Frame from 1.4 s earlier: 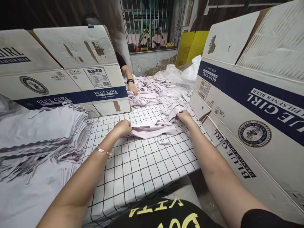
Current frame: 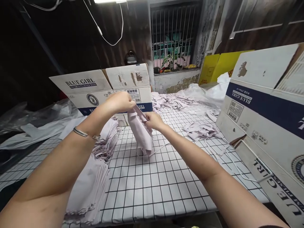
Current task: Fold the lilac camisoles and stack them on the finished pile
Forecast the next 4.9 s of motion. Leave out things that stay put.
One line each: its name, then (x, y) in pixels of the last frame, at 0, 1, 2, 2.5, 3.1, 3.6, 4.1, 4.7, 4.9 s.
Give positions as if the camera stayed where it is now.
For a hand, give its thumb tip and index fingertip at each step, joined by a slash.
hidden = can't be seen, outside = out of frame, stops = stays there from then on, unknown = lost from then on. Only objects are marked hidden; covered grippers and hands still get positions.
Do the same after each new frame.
lilac camisole: (141, 132) (157, 114) (157, 108) (166, 163) (163, 181) (166, 184) (175, 178) (163, 182) (164, 182)
left hand: (132, 106)/(129, 110) (136, 106)/(136, 106) (133, 97)/(134, 97) (135, 174)/(138, 172) outside unknown
right hand: (145, 122)/(146, 119) (175, 105)/(180, 103) (180, 102)/(183, 101) (199, 168)/(202, 170) (186, 188)/(184, 186) (149, 135)/(144, 136) (152, 137)/(154, 138) (162, 150)/(165, 151) (161, 156)/(164, 153)

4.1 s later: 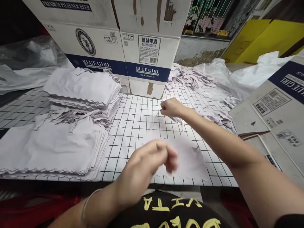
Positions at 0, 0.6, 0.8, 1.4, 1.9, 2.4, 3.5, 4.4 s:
lilac camisole: (180, 158) (169, 160) (167, 159) (163, 159) (162, 159) (164, 160) (161, 163) (165, 157)
left hand: (158, 140)/(171, 147) (155, 125)/(155, 127) (154, 129)/(152, 127) (152, 126)/(155, 127) (151, 127)/(152, 126) (156, 149)/(154, 148) (157, 147)/(154, 151) (157, 177)/(157, 157)
right hand: (162, 113)/(164, 115) (173, 130)/(175, 131) (167, 135)/(171, 133) (173, 150)/(168, 145) (175, 154)/(173, 150) (163, 142)/(165, 134) (156, 147)/(161, 142) (149, 131)/(154, 132)

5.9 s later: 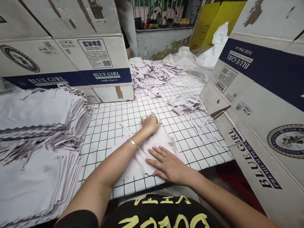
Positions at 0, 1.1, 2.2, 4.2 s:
lilac camisole: (145, 155) (149, 162) (151, 161) (95, 147)
left hand: (162, 122)/(157, 123) (166, 120)/(177, 95) (158, 148)/(157, 147) (17, 152)/(15, 145)
right hand: (154, 174)/(146, 159) (176, 127)/(169, 123) (160, 137)/(164, 133) unknown

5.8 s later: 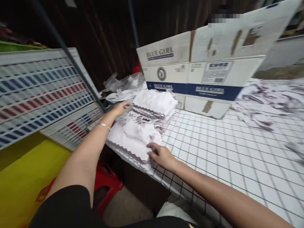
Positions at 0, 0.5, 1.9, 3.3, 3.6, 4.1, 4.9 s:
lilac camisole: hidden outside (281, 127) (246, 146) (254, 136) (250, 123) (237, 118)
left hand: (129, 108)/(132, 106) (220, 114)/(232, 111) unknown
right hand: (151, 152)/(149, 147) outside outside (297, 127)/(289, 126) (288, 125)/(293, 117) outside (235, 154)/(235, 151)

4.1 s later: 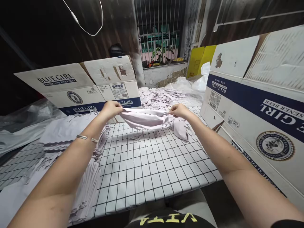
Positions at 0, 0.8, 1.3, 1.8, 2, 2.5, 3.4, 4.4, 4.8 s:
lilac camisole: (146, 118) (136, 119) (123, 110) (126, 112) (124, 117) (124, 117) (138, 108) (154, 172) (156, 174)
left hand: (121, 110)/(122, 110) (127, 96)/(126, 93) (120, 79)/(118, 84) (104, 89)/(102, 92) (104, 94)/(102, 97) (129, 88)/(127, 92) (108, 98)/(108, 96) (130, 163)/(132, 161) (147, 134)/(143, 134)
right hand: (169, 114)/(171, 113) (149, 141)/(149, 139) (127, 142)/(129, 139) (167, 122)/(163, 126) (180, 120)/(173, 124) (133, 109)/(140, 102) unknown

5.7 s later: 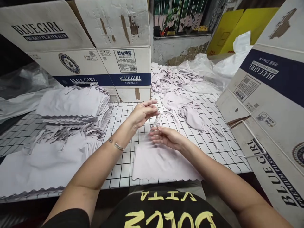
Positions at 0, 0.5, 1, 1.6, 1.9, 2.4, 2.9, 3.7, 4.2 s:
lilac camisole: (164, 163) (170, 160) (170, 159) (161, 161) (161, 159) (164, 159) (160, 162) (160, 161) (161, 158)
left hand: (155, 108)/(156, 101) (160, 168)/(161, 150) (163, 162)/(161, 149) (154, 137)/(157, 139) (151, 132)/(153, 133) (152, 152)/(149, 151) (154, 151)/(152, 154) (154, 152)/(148, 156) (175, 172)/(178, 151)
right hand: (158, 128)/(155, 130) (160, 127)/(158, 125) (166, 123)/(159, 117) (164, 167)/(162, 160) (171, 176)/(169, 178) (161, 133)/(161, 130) (154, 145)/(159, 146) (152, 147)/(155, 148) (183, 124)/(186, 127)

